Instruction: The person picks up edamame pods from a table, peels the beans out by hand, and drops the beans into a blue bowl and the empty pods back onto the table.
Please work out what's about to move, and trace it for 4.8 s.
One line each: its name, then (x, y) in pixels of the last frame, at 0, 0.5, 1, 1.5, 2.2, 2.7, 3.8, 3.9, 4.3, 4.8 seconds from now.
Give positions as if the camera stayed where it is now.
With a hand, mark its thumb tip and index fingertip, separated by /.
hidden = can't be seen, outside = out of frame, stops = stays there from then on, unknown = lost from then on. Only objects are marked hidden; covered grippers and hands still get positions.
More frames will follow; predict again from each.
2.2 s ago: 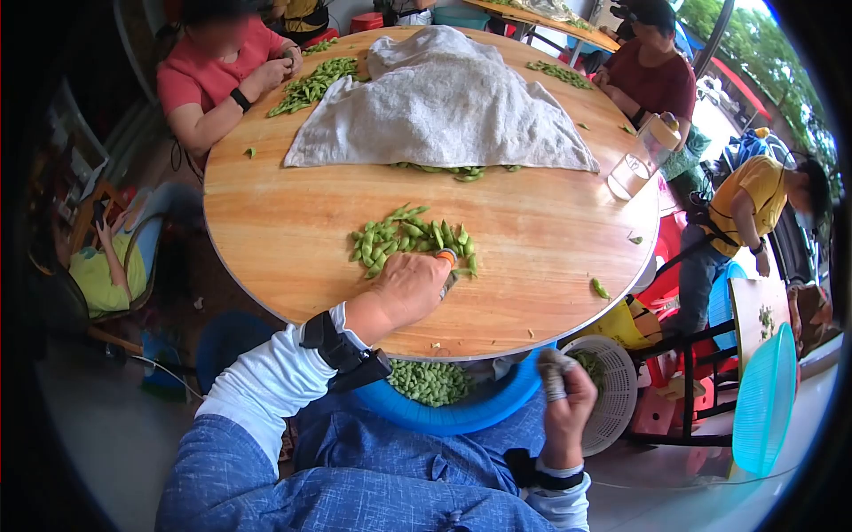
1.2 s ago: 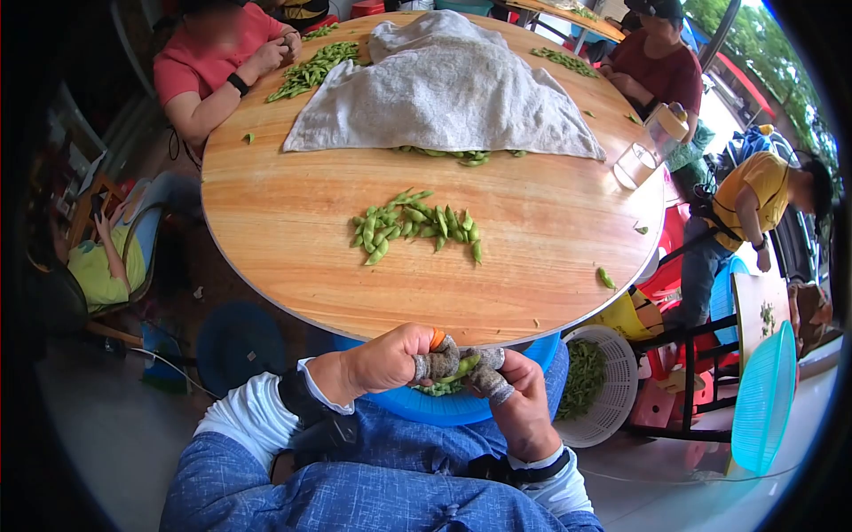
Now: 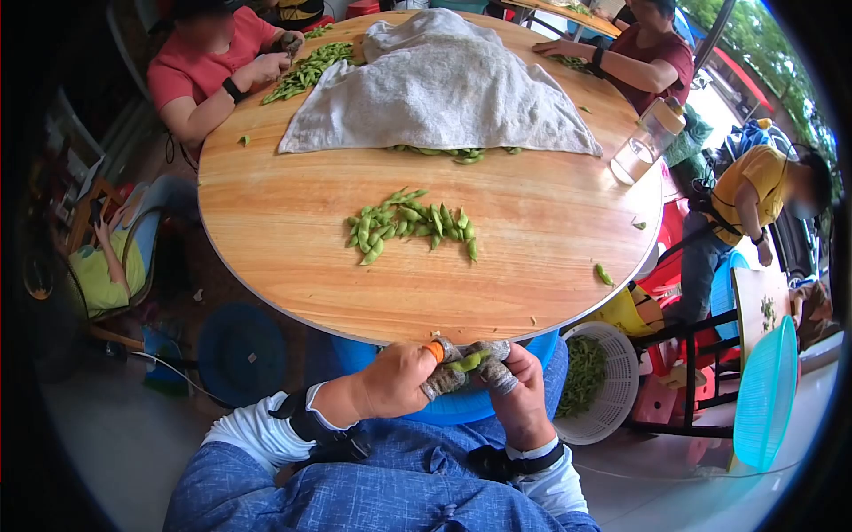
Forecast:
green edamame pod: (467, 362) (458, 363) (449, 365) (462, 355) (455, 366) (426, 394) (423, 361) (425, 355) (424, 348) (636, 199)
left hand: (455, 371)/(464, 351) (427, 375)/(438, 357) (446, 356)/(456, 356) (435, 373)/(444, 349) (439, 376)/(457, 346) (438, 356)/(451, 348) (449, 351)/(464, 342) (443, 349)/(458, 346) (440, 349)/(457, 345) (437, 397)/(448, 387)
right hand: (486, 365)/(475, 349) (468, 367)/(458, 359) (462, 375)/(457, 359) (473, 366)/(461, 358) (478, 369)/(464, 362) (453, 380)/(448, 357) (461, 352)/(450, 346) (463, 350)/(452, 345) (458, 352)/(448, 341) (565, 303)/(562, 293)

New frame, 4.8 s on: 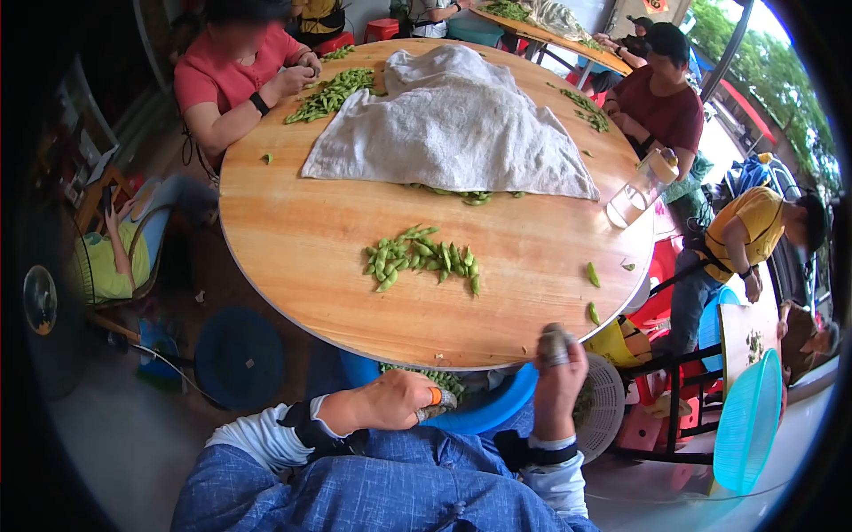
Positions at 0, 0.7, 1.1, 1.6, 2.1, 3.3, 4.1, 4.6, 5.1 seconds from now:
green edamame pod: hidden hidden hidden (469, 346) (463, 352) (473, 365) (468, 353) (466, 359) (463, 361)
left hand: (438, 410)/(447, 402) (430, 254)/(437, 245) (443, 280)/(440, 272) (462, 345)/(472, 339) (448, 357)/(459, 327) (435, 384)/(437, 369) (451, 353)/(460, 366) (447, 378)/(458, 359) (446, 376)/(460, 358)
right hand: (553, 336)/(550, 327) (600, 313)/(602, 303) (495, 330)/(493, 308) (486, 345)/(482, 328) (478, 366)/(475, 339) (485, 371)/(475, 360) (478, 364)/(471, 351) (473, 363)/(461, 358) (466, 373)/(456, 357)

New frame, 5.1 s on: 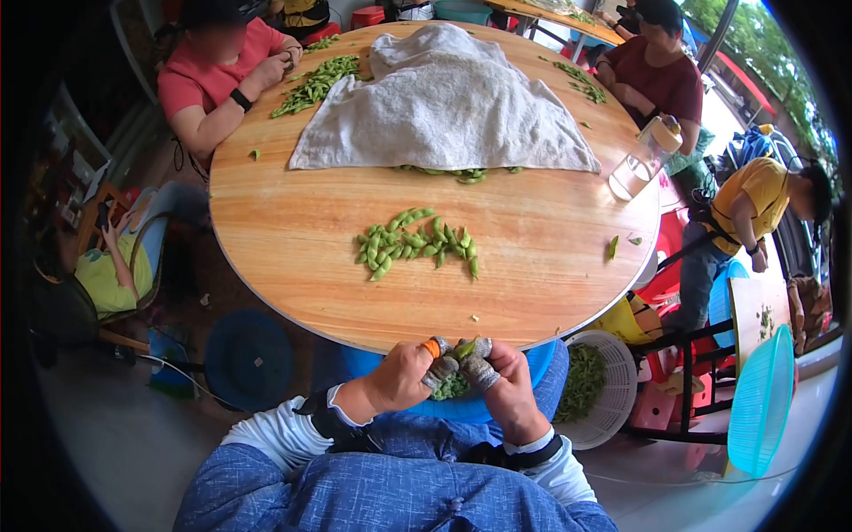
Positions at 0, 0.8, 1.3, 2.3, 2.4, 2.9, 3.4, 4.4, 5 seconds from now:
left hand: (446, 367)/(460, 347) (438, 369)/(452, 348) (450, 369)/(454, 360) (446, 374)/(456, 376) (447, 374)/(459, 375) (438, 372)/(458, 342) (452, 367)/(460, 350) (446, 359)/(456, 352) (447, 366)/(455, 357)
right hand: (466, 364)/(455, 347) (472, 358)/(459, 347) (468, 371)/(456, 355) (461, 370)/(454, 353) (461, 368)/(455, 350) (470, 358)/(465, 346) (465, 363)/(462, 349) (472, 374)/(471, 360) (477, 387)/(478, 374)

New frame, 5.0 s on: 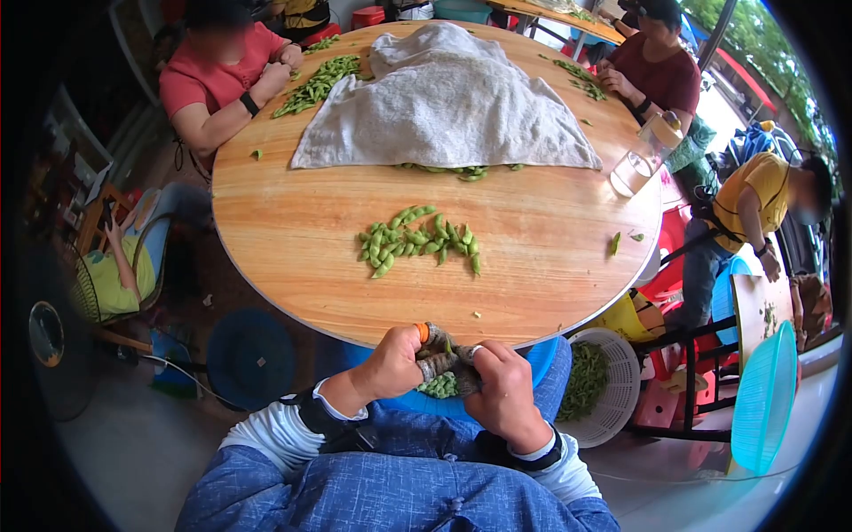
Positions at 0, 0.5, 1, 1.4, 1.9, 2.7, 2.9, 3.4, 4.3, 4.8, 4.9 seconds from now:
green edamame pod: (449, 346) (446, 348) (631, 251) stops
green edamame pod: hidden hidden hidden hidden hidden (473, 335) (472, 347) (471, 359) (470, 346) (469, 352) (465, 354)
left hand: (449, 362)/(457, 353) (445, 356)/(454, 357) (455, 411)/(470, 397) (424, 242)/(433, 228) (422, 223)/(435, 217) (473, 343)/(476, 341) (459, 357)/(462, 361) (460, 367)/(459, 370) (442, 341)/(454, 367) (451, 370)/(448, 350) (443, 368)/(442, 348)
right hand: (479, 383)/(480, 370) (471, 378)/(476, 370) (608, 326)/(616, 308) (414, 353)/(405, 336) (571, 314)/(576, 298) (488, 339)/(476, 319) (489, 355)/(476, 339) (486, 360)/(474, 346) (488, 357)/(472, 340) (484, 358)/(470, 347) (480, 360)/(466, 349)

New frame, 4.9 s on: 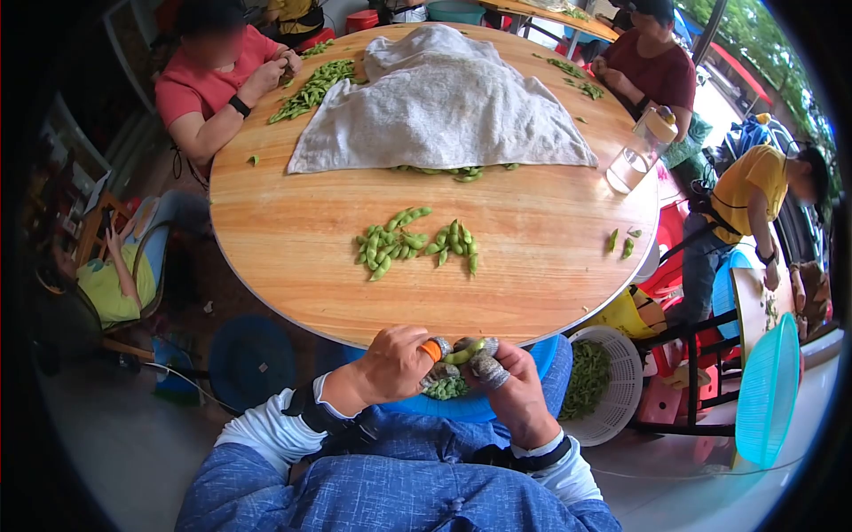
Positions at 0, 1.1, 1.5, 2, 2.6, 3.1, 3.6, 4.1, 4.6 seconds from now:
green edamame pod: (463, 354) (475, 349) (461, 354) (465, 362) (484, 376) hidden hidden hidden hidden
green edamame pod: (473, 265) (473, 265) (473, 265) (473, 265) (473, 265) (475, 291) (476, 319) (478, 350) (479, 350)
left hand: (442, 369)/(440, 348) (462, 367)/(466, 356) (449, 368)/(457, 358) (453, 367)/(456, 375) (462, 391)/(481, 380) (459, 265)/(460, 261) (478, 343)/(467, 326) (469, 355)/(470, 357) (470, 358)/(467, 362)
right hand: (478, 360)/(465, 349) (482, 352)/(473, 345) (470, 366)/(472, 362) (475, 369)/(468, 367) (504, 379)/(502, 368) (594, 357)/(595, 346) (487, 331)/(484, 311) (494, 360)/(485, 341) (492, 358)/(482, 346)

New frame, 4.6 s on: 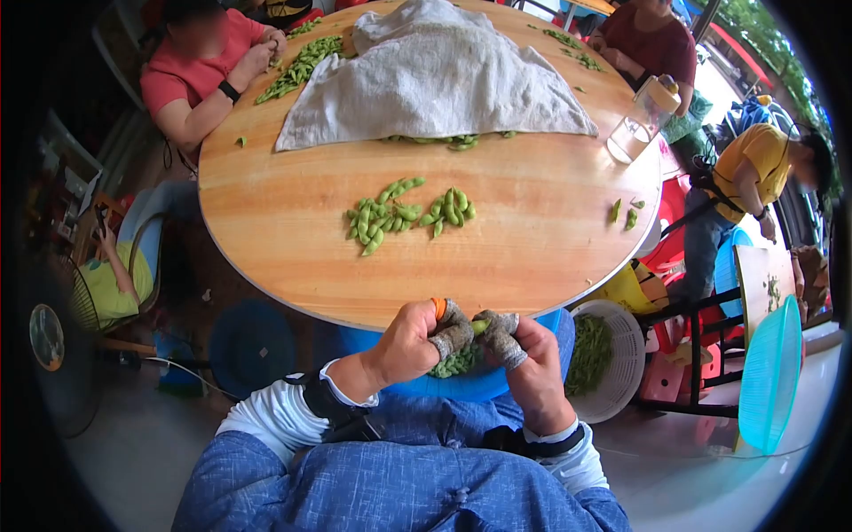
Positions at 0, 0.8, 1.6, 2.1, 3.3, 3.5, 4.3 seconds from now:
green edamame pod: (478, 326) (469, 333) (469, 344) (467, 341) (465, 333) (458, 329) (465, 336)
left hand: (468, 335)/(466, 339) (477, 355)/(481, 336) (465, 353)/(469, 338) (459, 343)/(462, 337) (451, 334)/(449, 332) (439, 336)/(450, 328) (457, 334)/(462, 326)
right hand: (493, 335)/(481, 321) (484, 344)/(475, 325) (484, 348)/(473, 336) (475, 359)/(468, 340) (480, 343)/(470, 333) (470, 348)/(466, 334) (487, 337)/(469, 330)

